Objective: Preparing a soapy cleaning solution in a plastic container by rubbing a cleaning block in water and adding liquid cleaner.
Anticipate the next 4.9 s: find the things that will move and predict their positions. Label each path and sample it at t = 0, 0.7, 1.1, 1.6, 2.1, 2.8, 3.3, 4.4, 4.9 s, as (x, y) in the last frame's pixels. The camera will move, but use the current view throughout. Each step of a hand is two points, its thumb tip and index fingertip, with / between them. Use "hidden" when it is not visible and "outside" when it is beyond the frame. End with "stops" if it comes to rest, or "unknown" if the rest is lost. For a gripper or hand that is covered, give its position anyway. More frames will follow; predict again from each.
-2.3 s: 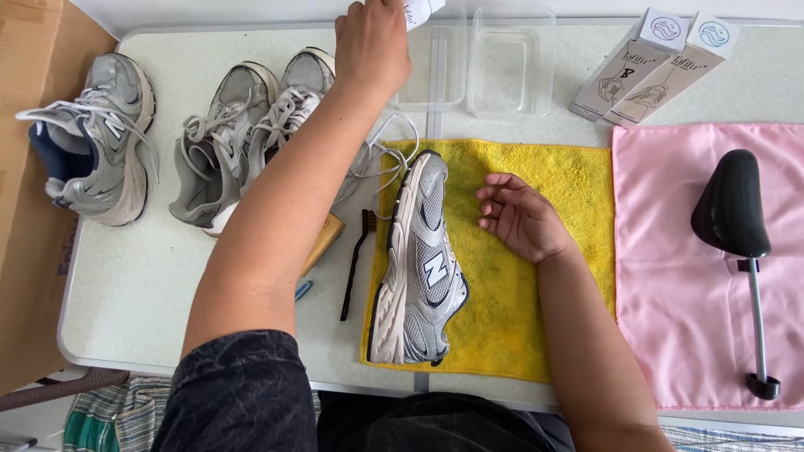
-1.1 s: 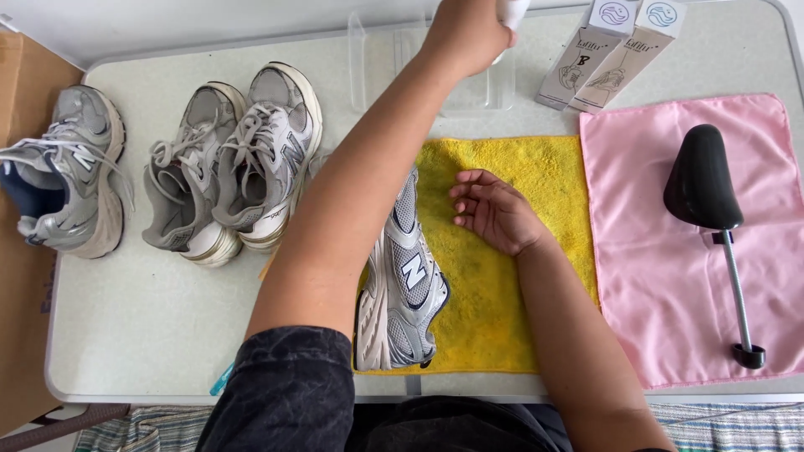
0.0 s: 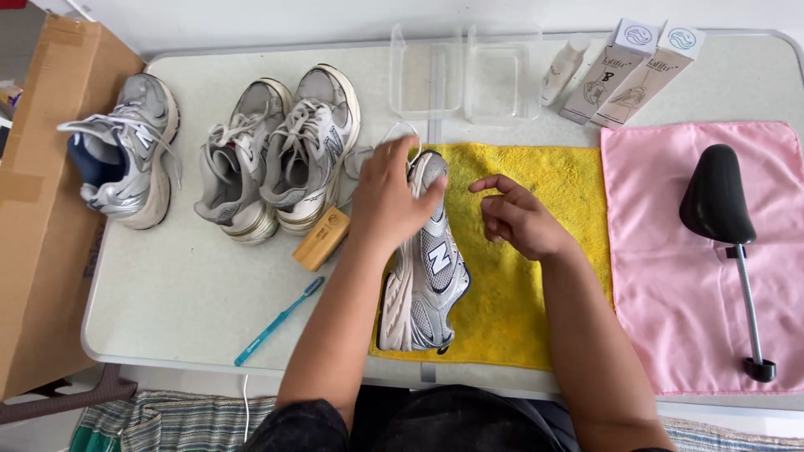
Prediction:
grey sneaker without laces: (421, 257) (522, 229) (579, 255) stops
clear plastic container: (426, 75) (426, 75) (425, 73) (419, 73) (448, 262) (447, 278) (447, 278) (455, 277) (454, 278)
wooden brush with blue bristles: (320, 239) (320, 239) (320, 239) (320, 239) (320, 239) (321, 240) (412, 292) (433, 288) (458, 261)
left hand: (444, 182)/(415, 138) (459, 223)/(456, 179) (401, 89)/(389, 93) (374, 105)/(378, 112) (405, 287)/(407, 291) (339, 249)/(313, 228) (423, 317)/(401, 280) (418, 231)/(443, 220) (421, 230)/(445, 219)
right hand: (488, 207)/(475, 191) (581, 273)/(570, 264) (643, 267)/(625, 281) (687, 285)/(688, 268) (523, 363)/(523, 361) (487, 365)/(485, 363) (495, 376)/(507, 356) (441, 305)/(439, 257) (451, 280)/(478, 235)

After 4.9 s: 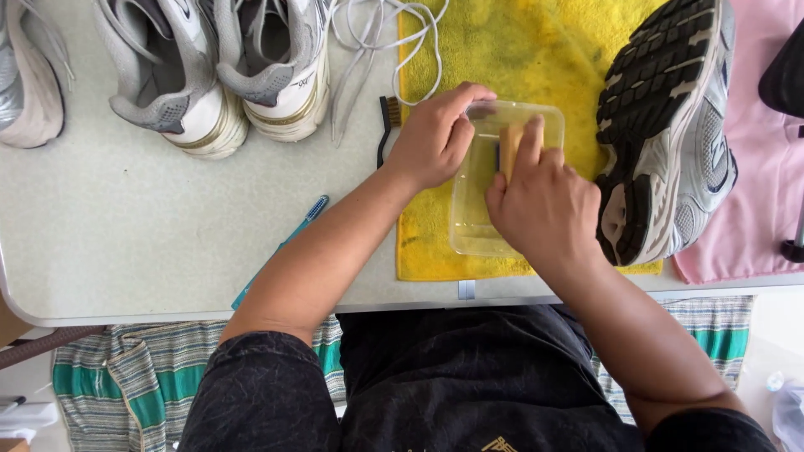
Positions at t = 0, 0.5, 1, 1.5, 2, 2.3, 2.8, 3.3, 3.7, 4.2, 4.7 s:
wooden brush with blue bristles: (515, 157) (492, 177) (505, 148) (504, 178) (494, 164) (492, 160) (520, 149) (523, 169) (501, 148) (525, 160) (489, 182)
right hand: (498, 181)/(537, 119) (472, 201)/(506, 142) (478, 171)/(520, 116) (481, 203)/(519, 148) (469, 195)/(501, 136) (466, 191)/(502, 132) (493, 173)/(539, 117) (498, 194)/(539, 136) (477, 181)/(514, 118) (502, 187)/(544, 131) (470, 215)/(496, 151)

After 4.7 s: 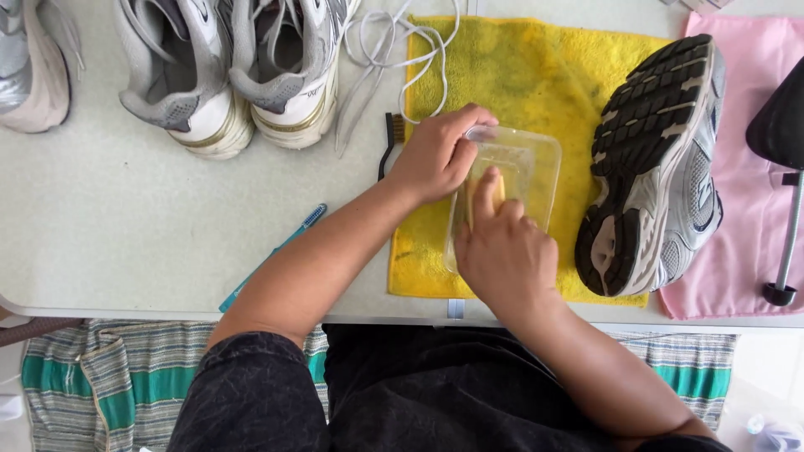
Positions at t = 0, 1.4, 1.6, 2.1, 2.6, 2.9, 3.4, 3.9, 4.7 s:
wooden brush with blue bristles: (485, 203) (514, 183) (492, 212) (496, 178) (498, 186) (496, 174) (495, 199) (488, 236) (489, 241)
right hand: (464, 234)/(493, 174) (498, 199)/(523, 159) (481, 229)/(490, 197) (500, 209)/(513, 156) (507, 204)/(495, 164) (511, 195)/(502, 156) (498, 224)/(496, 177) (499, 260)/(488, 218) (491, 266)/(484, 221)

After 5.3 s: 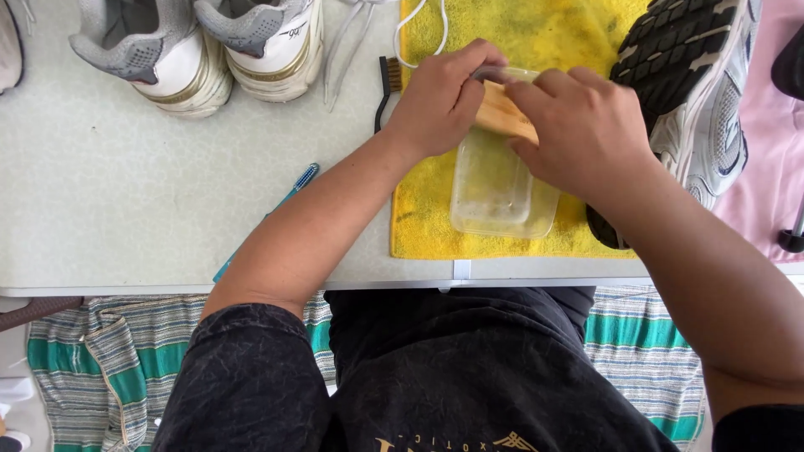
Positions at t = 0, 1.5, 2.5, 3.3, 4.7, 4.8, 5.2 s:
wooden brush with blue bristles: (507, 116) (487, 159) (484, 172) (515, 161) (500, 153) (505, 160) (533, 138)
right hand: (511, 142)/(513, 86) (526, 160)/(483, 147) (518, 174)/(467, 168) (550, 191)/(485, 185) (489, 184)/(516, 118) (495, 192)/(529, 136) (505, 160)/(573, 117)

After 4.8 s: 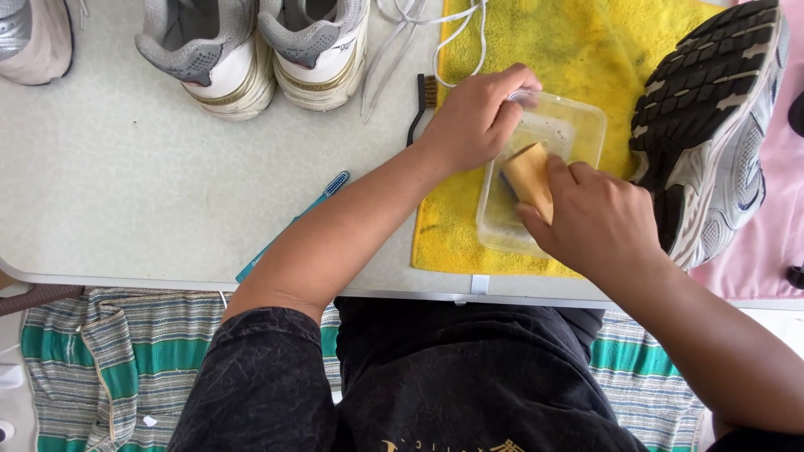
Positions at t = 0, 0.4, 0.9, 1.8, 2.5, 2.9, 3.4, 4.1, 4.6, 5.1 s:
clear plastic container: hidden hidden hidden hidden outside outside (594, 2) (588, 43) (587, 51) (577, 49)
wooden brush with blue bristles: (533, 181) (561, 162) (536, 142) (587, 184) (572, 198) (568, 206) (581, 212) (582, 217) (585, 220) (577, 221)
left hand: (519, 101)/(531, 99) (515, 102)/(535, 102) (514, 104)/(535, 103) (529, 81)/(550, 55) outside outside outside (512, 15)/(506, 34) (512, 19)/(508, 26) (506, 14)/(500, 33)
right hand: (521, 211)/(557, 160) (532, 181)/(601, 145) (510, 152)/(543, 124) (579, 183)/(621, 149) (549, 208)/(589, 163) (555, 217)/(594, 169) (577, 222)/(615, 182) (579, 223)/(616, 182) (583, 226)/(620, 186) (574, 230)/(609, 187)

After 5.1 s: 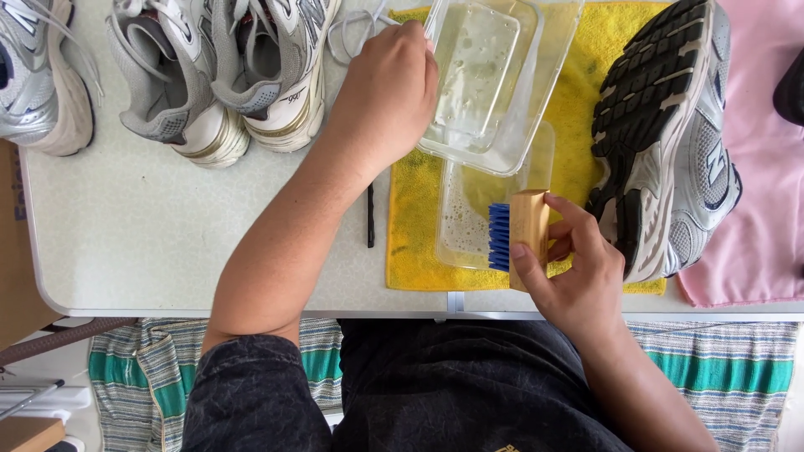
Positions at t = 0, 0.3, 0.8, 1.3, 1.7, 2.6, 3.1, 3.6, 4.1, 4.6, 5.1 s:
clear plastic container: (495, 78) (496, 59) (517, 14) outside hidden hidden hidden hidden hidden hidden hidden
wooden brush with blue bristles: (523, 237) (518, 238) (512, 235) (522, 238) (472, 173) (481, 165) (504, 171) (477, 203) (477, 155) (470, 165) (477, 177)
left hand: (423, 57)/(423, 72) (430, 26)/(427, 55) unknown
right hand: (519, 246)/(551, 202) (515, 248)/(545, 203) (505, 251)/(535, 201) (512, 252)/(541, 199) (462, 193)/(477, 160) (464, 191)/(481, 162) (481, 193)/(498, 158) (475, 200)/(490, 185) (494, 176)/(480, 135) (500, 179)/(474, 149) (493, 204)/(478, 162)

